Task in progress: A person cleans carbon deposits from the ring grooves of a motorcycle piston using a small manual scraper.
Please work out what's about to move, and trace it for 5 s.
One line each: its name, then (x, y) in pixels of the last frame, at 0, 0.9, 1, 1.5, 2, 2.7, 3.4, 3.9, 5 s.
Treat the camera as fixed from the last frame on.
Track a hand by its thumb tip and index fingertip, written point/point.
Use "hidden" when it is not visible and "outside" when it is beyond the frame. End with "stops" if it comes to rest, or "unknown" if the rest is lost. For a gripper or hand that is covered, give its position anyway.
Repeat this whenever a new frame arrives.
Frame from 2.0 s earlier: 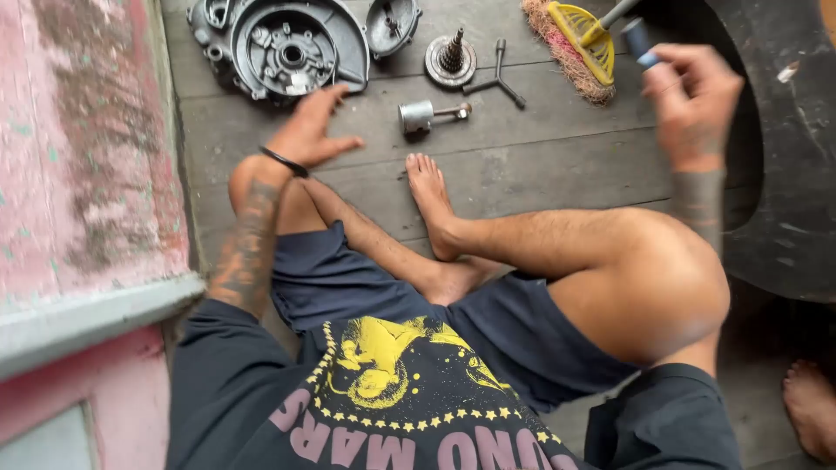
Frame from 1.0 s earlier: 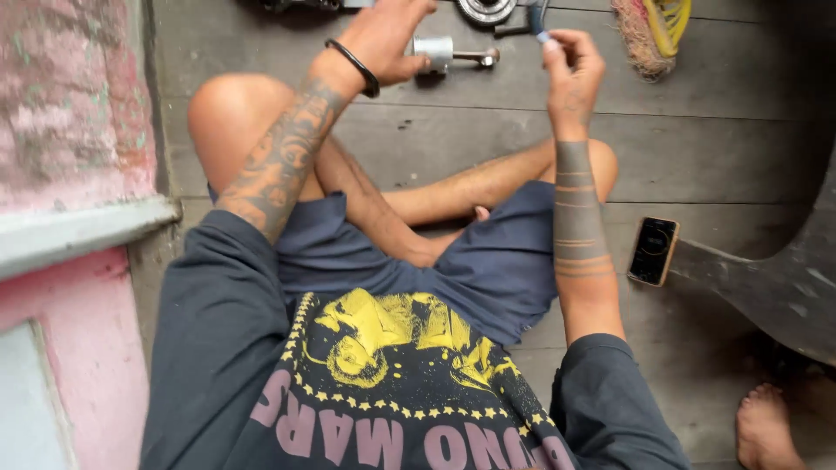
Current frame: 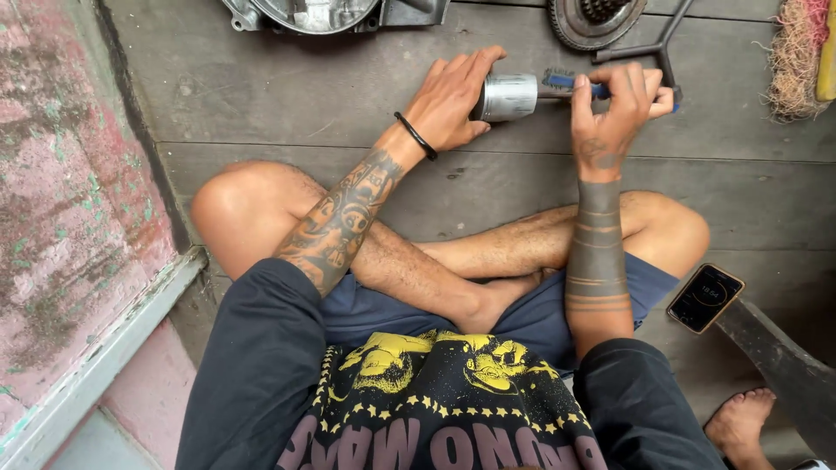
silver piston with connecting rod: (520, 97) (515, 113) stops
small blue-handled brush: (598, 89) (601, 102) (577, 114) (586, 107) (548, 125) (557, 124) (605, 122) (549, 133) (636, 106)
left hand: (479, 128)/(502, 53) (464, 128)/(504, 89) (463, 119)/(502, 95) (468, 119)/(507, 97) (465, 125)/(512, 87) (474, 135)/(509, 71) (478, 146)/(506, 91) (480, 143)/(504, 91) (473, 139)/(500, 90)
right hand: (577, 78)/(586, 84) (574, 91)/(584, 88) (555, 107)/(563, 100) (563, 97)/(575, 90) (512, 121)/(522, 115) (533, 118)/(542, 104) (567, 112)/(585, 100) (535, 119)/(547, 105) (618, 87)/(627, 82)

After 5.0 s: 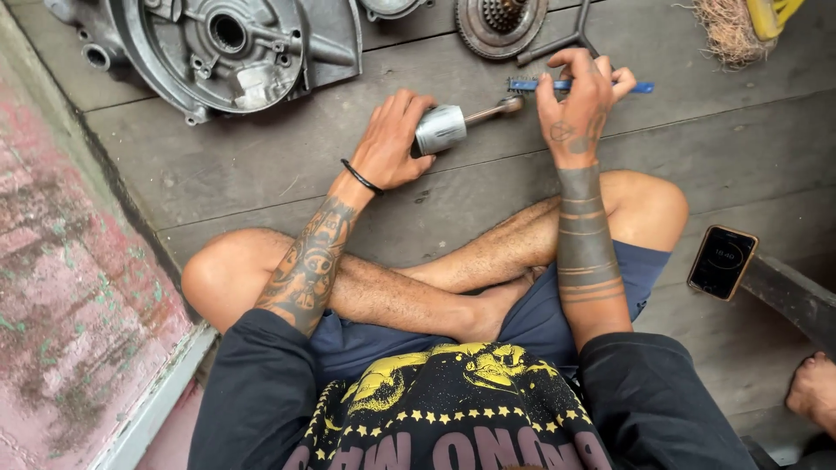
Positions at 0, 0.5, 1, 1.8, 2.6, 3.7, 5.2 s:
small blue-handled brush: (566, 86) (542, 98) (568, 90) (560, 86) (555, 90) (537, 97) (553, 94)
right hand: (544, 73)/(549, 66) (512, 91)/(514, 85) (543, 78)/(547, 71) (536, 75)/(542, 69) (533, 79)/(537, 72) (501, 94)/(504, 94) (522, 89)/(525, 86)

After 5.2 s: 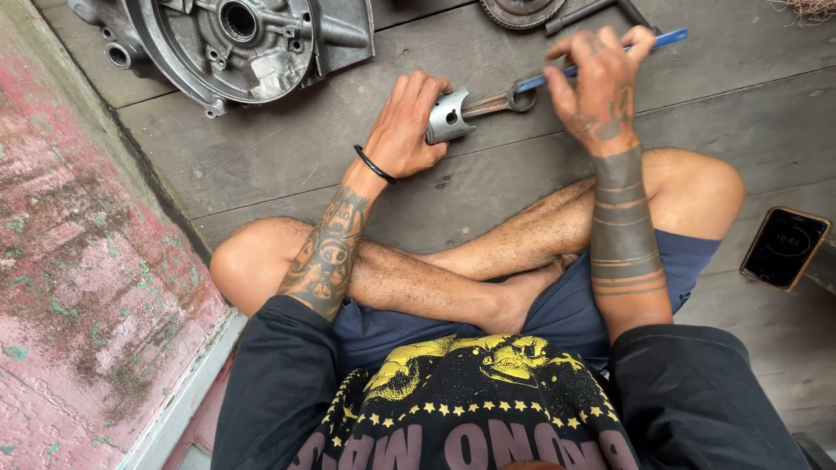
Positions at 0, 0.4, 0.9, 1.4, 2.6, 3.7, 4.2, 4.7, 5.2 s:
silver piston with connecting rod: (461, 112) (460, 114) (460, 110) (456, 107) (457, 105) (473, 131) (450, 130) (474, 104) (456, 99)
small blue-handled brush: (581, 65) (544, 84) (546, 84) (507, 72) (510, 93) (583, 103) (578, 147) (557, 138) (555, 119)
left hand: (437, 141)/(449, 92) (436, 140)/(449, 92) (438, 140)/(450, 91) (447, 145)/(454, 77) (449, 143)/(452, 78) (459, 163)/(459, 117) (446, 158)/(420, 114) (460, 107)/(452, 100) (428, 89)/(421, 83)
right hand: (546, 63)/(549, 60) (504, 94)/(503, 99) (506, 95)/(503, 100) (510, 69)/(511, 64) (497, 86)/(494, 83) (586, 110)/(587, 107) (570, 149)/(573, 145) (547, 141)/(545, 131) (543, 121)/(542, 110)

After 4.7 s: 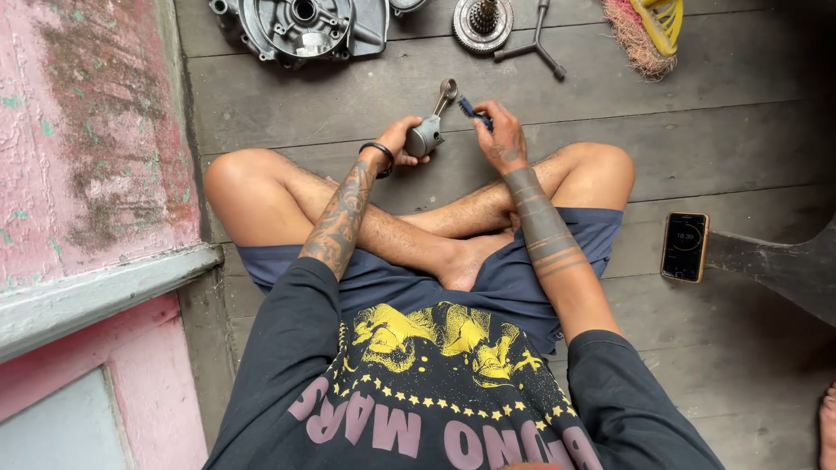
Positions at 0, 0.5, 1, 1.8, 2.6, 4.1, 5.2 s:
silver piston with connecting rod: (431, 125) (418, 109) (427, 105) (436, 115) (436, 122) (437, 115) (437, 115)
small blue-handled brush: (482, 117) (480, 104) (468, 109) (486, 111) (482, 112) (486, 96) (474, 106)
left hand: (420, 117)/(417, 129) (397, 88)/(394, 105) (416, 91)/(402, 109) (420, 95)/(409, 119) (433, 151)/(416, 111) (430, 135)/(423, 103) (429, 136)/(423, 106)
right hand: (476, 121)/(473, 111) (472, 106)/(470, 97) (475, 116)/(463, 78) (485, 111)/(477, 96) (485, 117)/(480, 104) (491, 104)/(485, 97) (475, 111)/(467, 99)

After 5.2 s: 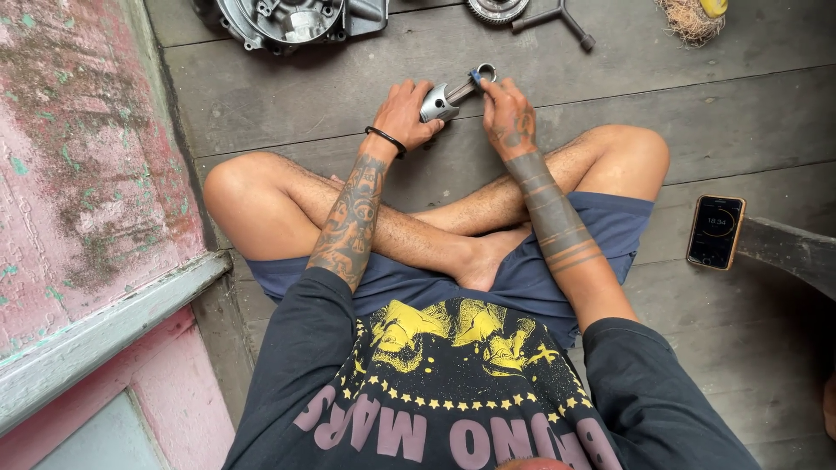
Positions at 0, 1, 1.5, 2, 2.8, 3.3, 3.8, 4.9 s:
small blue-handled brush: (489, 89) (474, 87) (488, 89) (516, 82) (498, 90) (496, 87) (496, 92) (508, 84)
left hand: (438, 122)/(431, 88) (525, 166)/(538, 123) (680, 454)/(705, 446) (452, 110)/(448, 73) (427, 121)/(428, 83) (423, 126)/(437, 89) (431, 127)/(434, 87) (437, 123)/(431, 91)
right hand: (490, 95)/(482, 81) (477, 103)/(472, 87) (491, 97)/(484, 80) (513, 90)/(509, 71) (498, 92)/(493, 69) (496, 91)/(496, 67) (496, 96)/(492, 80) (509, 93)/(512, 71)

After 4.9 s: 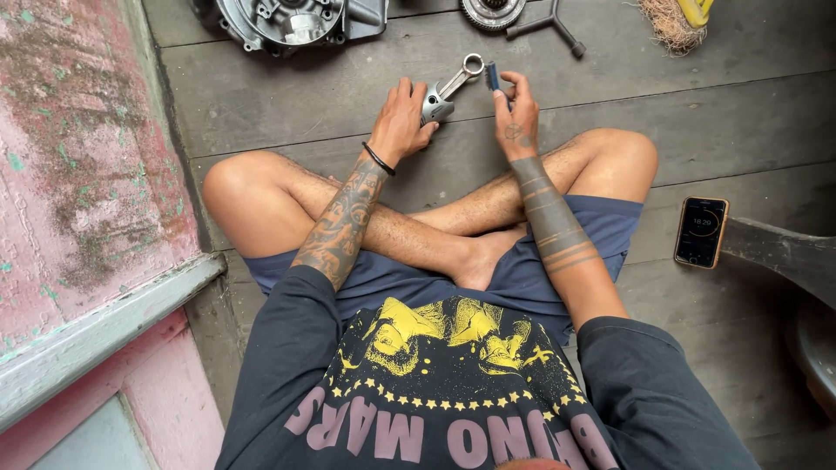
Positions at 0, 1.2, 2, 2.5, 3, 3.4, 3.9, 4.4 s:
small blue-handled brush: (499, 86) (482, 95) (488, 91) (484, 90) (482, 87) (482, 90) (476, 98) (486, 88)
right hand: (500, 95)/(503, 74) (468, 85)/(462, 76) (478, 85)/(471, 72) (475, 86)/(470, 75) (473, 87)/(468, 75) (474, 84)/(469, 76) (467, 96)/(462, 86) (472, 86)/(469, 76)

